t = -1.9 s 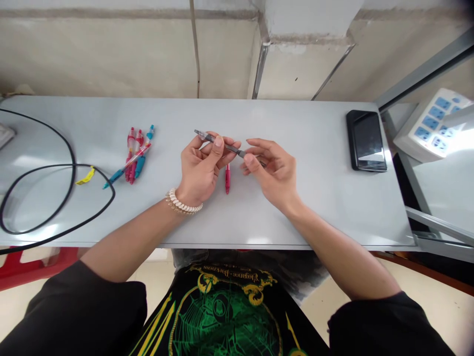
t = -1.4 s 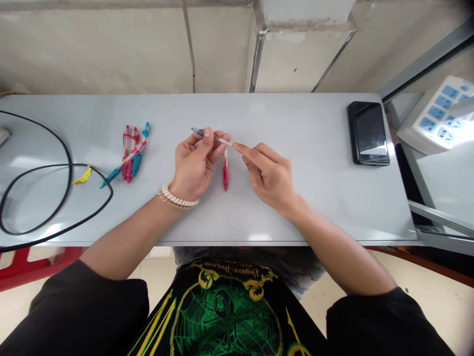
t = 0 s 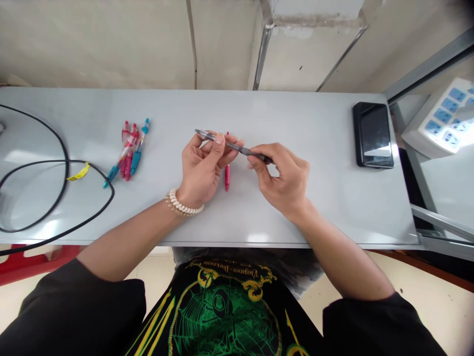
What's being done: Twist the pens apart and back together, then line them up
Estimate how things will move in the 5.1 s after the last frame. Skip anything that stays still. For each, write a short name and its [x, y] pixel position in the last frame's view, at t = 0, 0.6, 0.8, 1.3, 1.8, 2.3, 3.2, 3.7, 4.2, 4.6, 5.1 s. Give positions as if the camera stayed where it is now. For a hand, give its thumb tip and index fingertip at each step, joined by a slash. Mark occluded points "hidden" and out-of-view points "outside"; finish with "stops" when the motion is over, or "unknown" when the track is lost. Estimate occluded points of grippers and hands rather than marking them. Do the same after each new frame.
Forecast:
gray pen: [233, 145] [226, 143] [225, 142] [220, 144] [179, 145] [167, 144] [147, 143] stops
pink pen: [227, 164] [227, 164] [227, 164] [227, 164] [227, 164] [227, 164] [220, 148] [217, 145] [217, 146] [219, 149] [221, 145]
left hand: [231, 131]/[221, 140] [226, 129]/[216, 137] [227, 130]/[217, 137] [215, 115]/[212, 126] [167, 91]/[174, 115] unknown
right hand: [250, 159]/[248, 150] [248, 157]/[246, 154] [250, 156]/[245, 158] [243, 157]/[238, 171] [241, 156]/[243, 164] [226, 176]/[222, 166] [237, 165]/[232, 162] [241, 154]/[239, 152] [240, 154]/[240, 147] [248, 158]/[238, 164] [262, 152]/[237, 145]

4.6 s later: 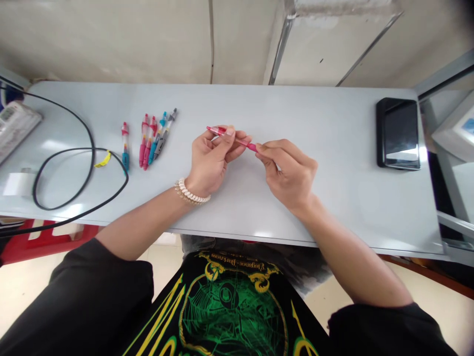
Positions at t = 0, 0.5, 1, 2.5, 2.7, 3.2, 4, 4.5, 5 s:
pink pen: [236, 139] [238, 136] [249, 135] [238, 136] [239, 137] [220, 138] [189, 141] [199, 136] [167, 122]
bunch of pink and blue pens: [146, 141] [146, 141] [146, 141] [146, 141] [146, 141] [146, 141] [146, 141] [146, 141] [171, 149]
left hand: [240, 121]/[234, 134] [229, 117]/[228, 128] [216, 116]/[225, 117] [234, 116]/[230, 130] [237, 118]/[231, 132] [206, 97]/[217, 121] [153, 65]/[201, 127] [215, 141]/[213, 133] unknown
right hand: [262, 152]/[251, 158] [276, 146]/[251, 139] [281, 147]/[257, 139] [262, 151]/[261, 143] [262, 151]/[259, 150] [249, 150]/[248, 153] [253, 154]/[256, 157] [252, 160]/[252, 162] [249, 165]/[248, 166]

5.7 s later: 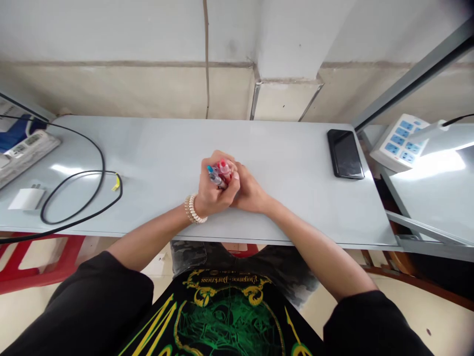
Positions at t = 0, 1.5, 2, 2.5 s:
gray pen: hidden [228, 172] [229, 167] [228, 162]
bunch of pink and blue pens: [221, 174] [242, 167] [240, 166] [239, 163]
left hand: [236, 172]/[228, 164] [240, 170]/[235, 158] [245, 197]/[248, 164] [246, 190]/[249, 160]
right hand: [222, 195]/[219, 167] [248, 185]/[249, 167] [245, 190]/[240, 173] [243, 186]/[238, 169]

